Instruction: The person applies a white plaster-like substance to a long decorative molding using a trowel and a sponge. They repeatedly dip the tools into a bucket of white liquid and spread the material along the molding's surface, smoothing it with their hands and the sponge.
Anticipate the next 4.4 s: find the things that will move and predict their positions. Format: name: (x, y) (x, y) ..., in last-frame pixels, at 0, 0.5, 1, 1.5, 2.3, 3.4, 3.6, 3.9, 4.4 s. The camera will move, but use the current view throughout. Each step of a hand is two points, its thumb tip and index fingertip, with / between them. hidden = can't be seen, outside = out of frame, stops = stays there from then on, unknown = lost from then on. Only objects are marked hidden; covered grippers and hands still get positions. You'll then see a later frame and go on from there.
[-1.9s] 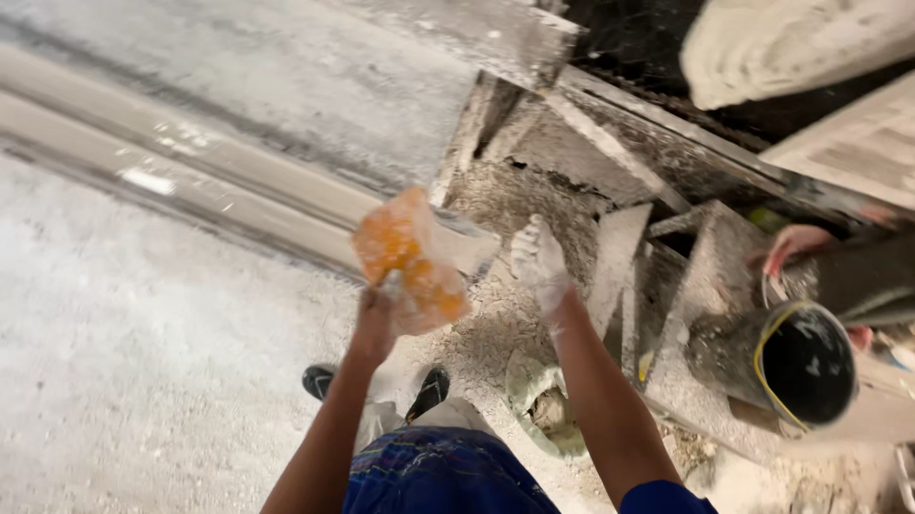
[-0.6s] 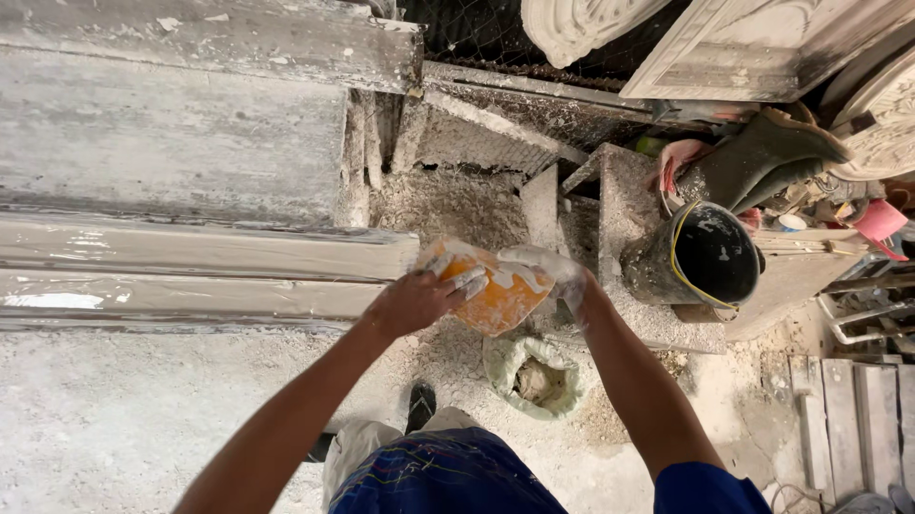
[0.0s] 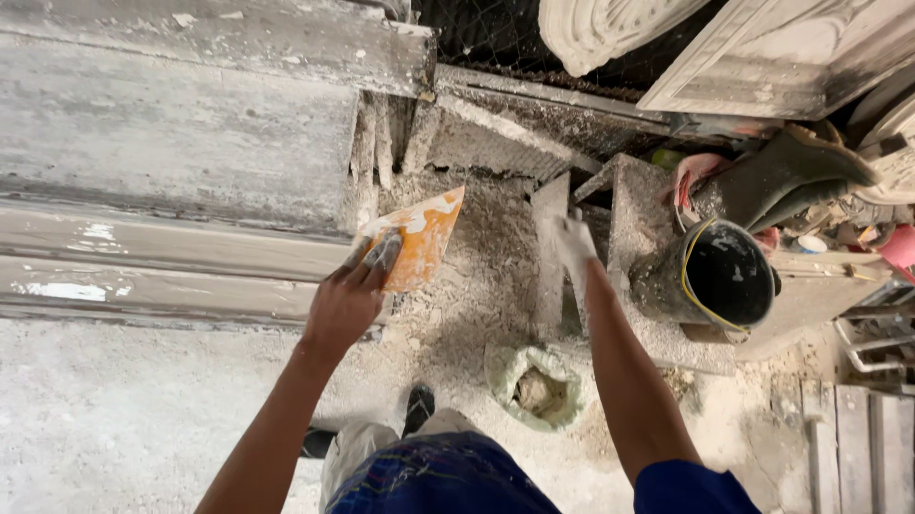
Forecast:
orange plastic scraper: (415, 240) (497, 212) (558, 271) (554, 283) (85, 437) outside hidden hidden hidden
left hand: (376, 281)/(388, 244) (470, 255)/(473, 251) (506, 295)/(516, 292) (491, 301)/(515, 283) (275, 395)/(268, 378) outside outside outside outside
right hand: (543, 213)/(550, 216) (573, 240)/(531, 206) (567, 221)/(539, 220) (567, 270)/(531, 254) (463, 207)/(469, 202) outside outside outside outside

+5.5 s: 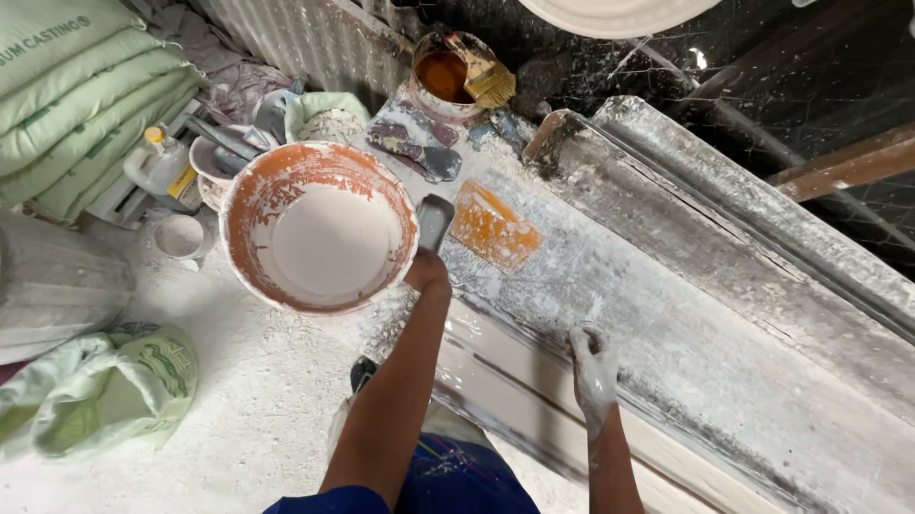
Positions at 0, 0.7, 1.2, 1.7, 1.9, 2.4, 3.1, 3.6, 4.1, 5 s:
orange plaster bucket: (320, 227) (320, 227) (320, 227) (387, 234) (395, 244) (395, 244) (402, 248) (414, 251) (425, 256) (450, 265)
gray metal scoop: (433, 224) (438, 177) hidden hidden hidden hidden (379, 164) stops
left hand: (417, 239)/(408, 241) (454, 222)/(447, 221) (307, 190)/(281, 171) (313, 202)/(306, 196) (323, 217)/(313, 201) (331, 228)/(326, 220) (347, 241)/(341, 238) (358, 247)/(351, 247) (367, 250)/(361, 252) (399, 256)/(393, 256)
right hand: (576, 328)/(576, 325) (574, 310)/(570, 308) (481, 231)/(481, 224) (464, 235)/(466, 243) (468, 248)/(469, 258) (463, 246)/(469, 254) (461, 244)/(463, 246) (471, 246)/(473, 249) (481, 253)/(483, 258) (504, 268)/(502, 269)

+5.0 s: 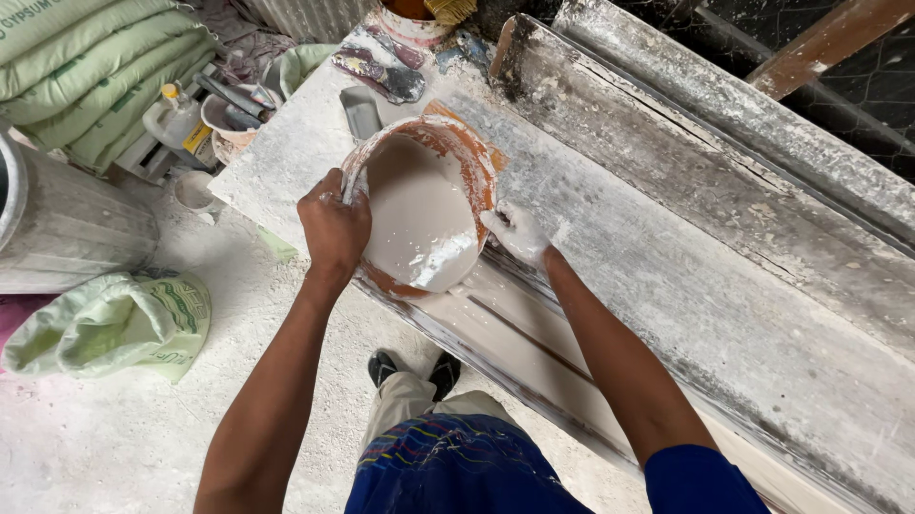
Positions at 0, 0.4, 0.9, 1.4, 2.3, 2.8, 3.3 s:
orange plaster bucket: (419, 207) (436, 220) (483, 256) (550, 312) (727, 474) outside outside
left hand: (358, 189)/(351, 188) (377, 203)/(370, 204) (431, 247)/(424, 240) (508, 303)/(504, 297) (710, 498)/(708, 498) outside outside
right hand: (483, 217)/(483, 219) (501, 232)/(499, 232) (538, 262)/(536, 264) (597, 309)/(592, 311) (735, 435)/(729, 434) (810, 505)/(801, 501) outside

